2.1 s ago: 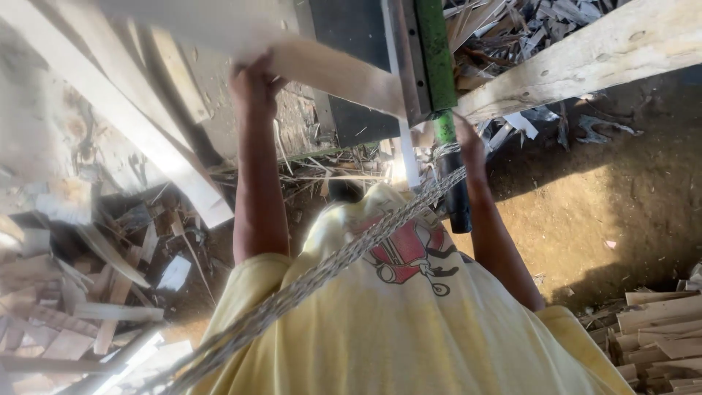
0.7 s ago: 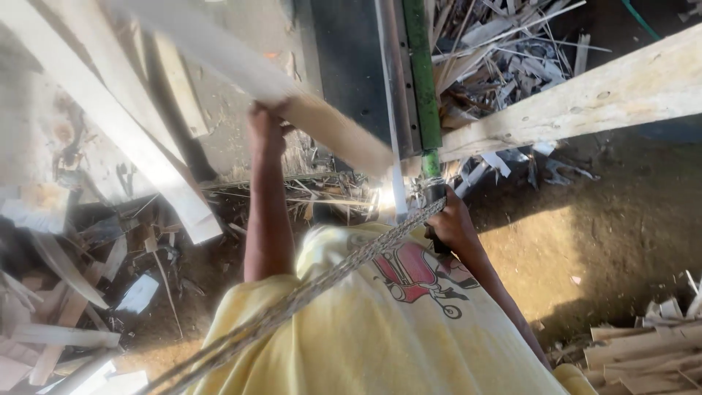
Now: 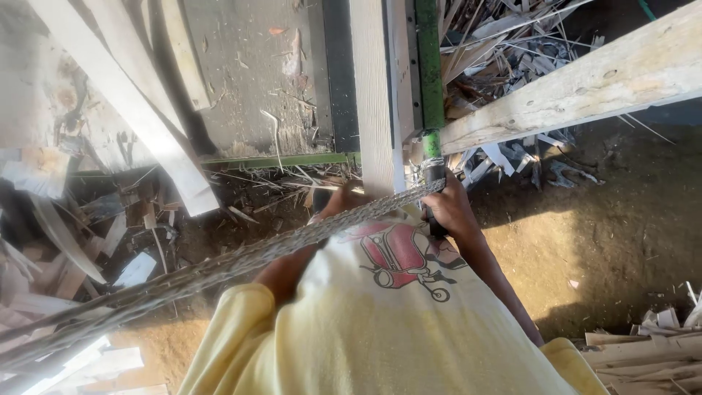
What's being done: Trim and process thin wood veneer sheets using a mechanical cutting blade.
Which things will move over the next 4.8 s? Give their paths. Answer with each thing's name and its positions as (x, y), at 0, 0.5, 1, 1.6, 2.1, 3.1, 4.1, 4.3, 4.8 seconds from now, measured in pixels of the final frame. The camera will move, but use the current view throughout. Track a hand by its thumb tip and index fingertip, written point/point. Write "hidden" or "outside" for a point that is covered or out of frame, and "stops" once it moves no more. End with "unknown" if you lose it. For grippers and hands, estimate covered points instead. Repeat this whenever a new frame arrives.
green cutter blade arm with black handle: (429, 88) (442, 96) (428, 86) (413, 93) (412, 95) (434, 106) (345, 182) stops
pale wood veneer strip: (371, 88) (377, 80) (380, 57) (379, 67) (383, 78) (364, 103) (280, 136) (256, 125) (146, 135)
left hand: (371, 190)/(370, 191) (373, 140)/(358, 105) (377, 121)/(364, 86) (372, 119)/(362, 85) (363, 116)/(364, 85) (360, 170)/(347, 145) (288, 199)/(288, 186) (267, 204)/(267, 190) (191, 207)/(182, 196)
right hand: (421, 195)/(425, 180) (431, 191)/(436, 174) (425, 190)/(434, 173) (416, 189)/(425, 174) (422, 188)/(435, 173) (416, 194)/(422, 182) (384, 218)/(385, 213) (368, 223)/(376, 214) (306, 220)/(307, 214)

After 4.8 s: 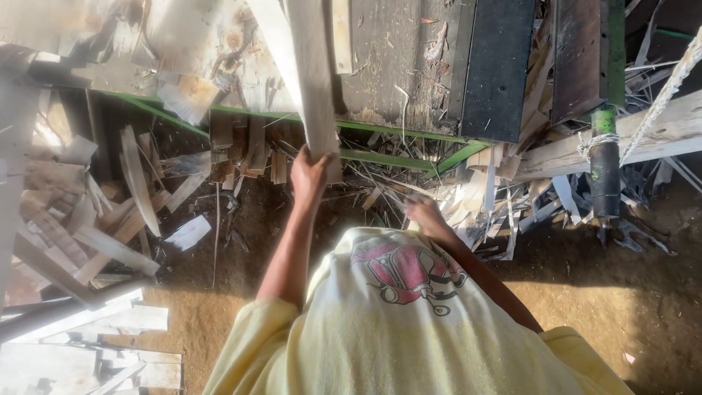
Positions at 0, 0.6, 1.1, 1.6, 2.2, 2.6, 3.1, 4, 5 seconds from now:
pale wood veneer strip: (315, 77) (328, 79) (309, 95) (291, 125) hidden hidden hidden hidden hidden
stack of pale veneer strips: (276, 44) (276, 44) (297, 86) (293, 124) hidden hidden hidden hidden hidden
long tapered wood veneer strip: hidden hidden hidden hidden hidden hidden hidden (496, 122) (523, 71)
left hand: (329, 152)/(318, 143) (349, 173)/(342, 162) (321, 124)/(346, 127) (337, 153)/(332, 148) outside (290, 224)/(282, 212) (414, 199)/(418, 178) (484, 101)/(465, 85) (494, 99)/(471, 81)
right hand: (408, 201)/(406, 198) (348, 148)/(354, 131) (392, 217)/(401, 197) (425, 225)/(433, 212) (45, 192)/(19, 161) (363, 252)/(358, 245) (404, 244)/(408, 244) (468, 206)/(485, 194) (496, 159)/(491, 161)

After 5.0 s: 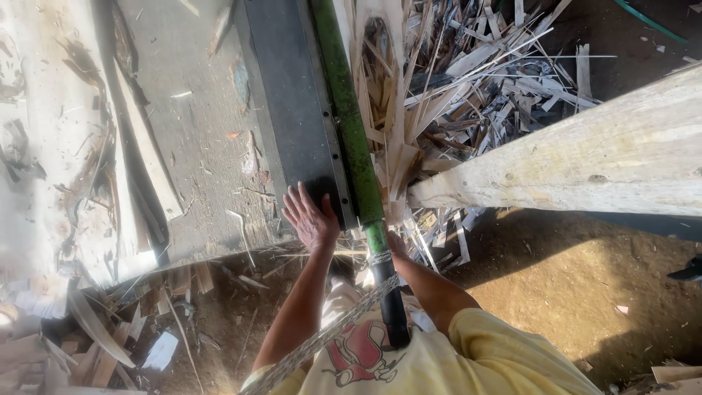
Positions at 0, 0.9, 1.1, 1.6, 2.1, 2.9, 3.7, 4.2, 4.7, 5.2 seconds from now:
green cutter blade arm with black handle: (353, 148) (353, 148) (353, 148) (353, 148) (355, 163) (340, 182) (339, 199) (341, 206) (339, 208) (333, 207)
long tapered wood veneer strip: (371, 121) (379, 118) (391, 105) (286, 110) (285, 154) (297, 159) (299, 173) (299, 182) (297, 174) (290, 179)
left hand: (324, 194)/(296, 182) (326, 192)/(298, 180) (324, 195)/(295, 181) (313, 162)/(313, 145) (308, 226)/(307, 215) (316, 234)/(302, 216) (314, 238)/(303, 221) (312, 236)/(303, 222) (311, 232)/(304, 222) (301, 235)/(291, 218)
right hand: (379, 216)/(380, 214) (395, 221)/(401, 205) (411, 220)/(410, 205) (276, 248)/(305, 199) (388, 266)/(398, 232) (360, 308)/(371, 259) (360, 310)/(373, 259) (362, 308)/(376, 256) (361, 307)/(373, 259) (360, 307)/(371, 262)

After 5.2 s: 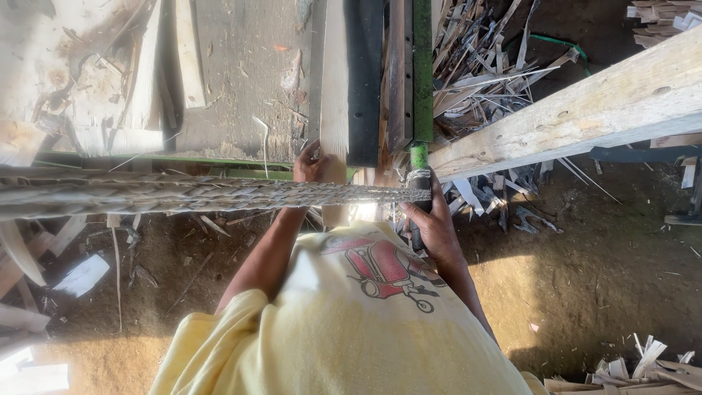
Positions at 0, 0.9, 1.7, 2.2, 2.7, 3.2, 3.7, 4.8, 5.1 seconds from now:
green cutter blade arm with black handle: (419, 99) (422, 98) (421, 68) stops
long tapered wood veneer strip: (335, 99) (307, 94) (307, 37) (299, 41) outside outside outside (309, 64) (363, 94)
left hand: (329, 155)/(320, 139) (290, 140)/(285, 107) (278, 145)/(282, 119) (267, 128)/(256, 110) outside outside outside (300, 76)/(302, 84) (342, 164)/(341, 153)
right hand: (403, 203)/(417, 171) (420, 199)/(423, 174) (337, 172)/(341, 150) (290, 102)/(292, 85) (299, 149)/(295, 137) (325, 145)/(339, 117) (301, 170)/(299, 152) (333, 179)/(333, 168) (368, 195)/(366, 185)

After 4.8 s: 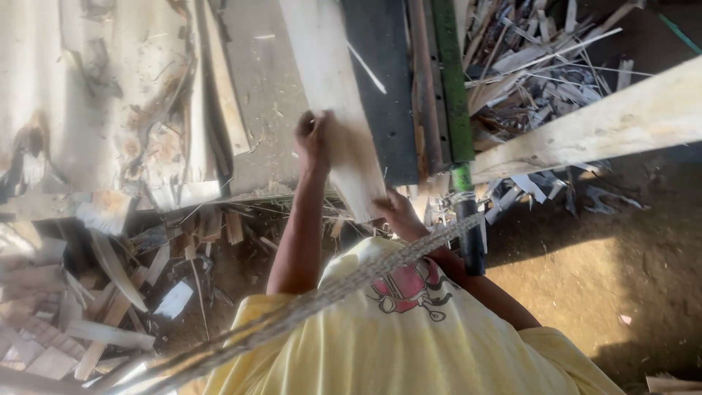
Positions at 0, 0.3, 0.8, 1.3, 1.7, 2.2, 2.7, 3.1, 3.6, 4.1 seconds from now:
green cutter blade arm with black handle: (455, 115) (455, 115) (456, 125) (446, 124) (445, 124) (440, 133) (424, 134) (439, 133) (438, 120) (438, 118)
long tapered wood veneer strip: (332, 99) (391, 112) (398, 101) (399, 99) (397, 108) (395, 110) (395, 114) (375, 117) (359, 95) (350, 91)
left hand: (325, 113)/(329, 120) (379, 185)/(377, 173) (393, 172)/(377, 140) (393, 166)/(379, 135) (389, 166)/(376, 135) (382, 148)/(373, 119) (383, 137)/(372, 107) (367, 151)/(360, 130) (360, 145)/(356, 137) (349, 158)/(348, 149)
right hand: (372, 204)/(370, 191) (410, 211)/(407, 200) (491, 200)/(462, 199) (451, 233)/(466, 187) (455, 235)/(477, 182) (442, 228)/(467, 187) (447, 233)/(457, 203) (441, 226)/(451, 204) stops

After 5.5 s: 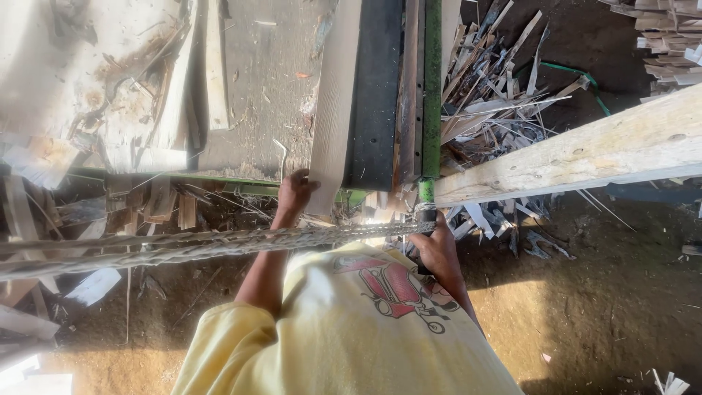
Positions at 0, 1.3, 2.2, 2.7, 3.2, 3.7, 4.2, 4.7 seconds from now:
green cutter blade arm with black handle: (430, 121) (432, 121) (446, 117) (444, 117) (443, 110) (446, 114) (442, 118) (439, 121)
long tapered wood veneer strip: (335, 104) (356, 110) (377, 118) (380, 121) (380, 125) (382, 131) stops
left hand: (318, 183)/(314, 174) (337, 195)/(330, 174) (363, 216)/(351, 178) (362, 232)/(355, 196) (365, 246)/(359, 224) (363, 254)/(357, 237) (365, 251)/(362, 232) (366, 245)/(363, 233)
right hand: (412, 234)/(419, 217) (412, 232)/(420, 214) (431, 231)/(434, 212) (429, 233)/(431, 217) (428, 226)/(431, 214) (431, 228)/(434, 211) (427, 230)/(430, 210) (422, 228)/(426, 211)

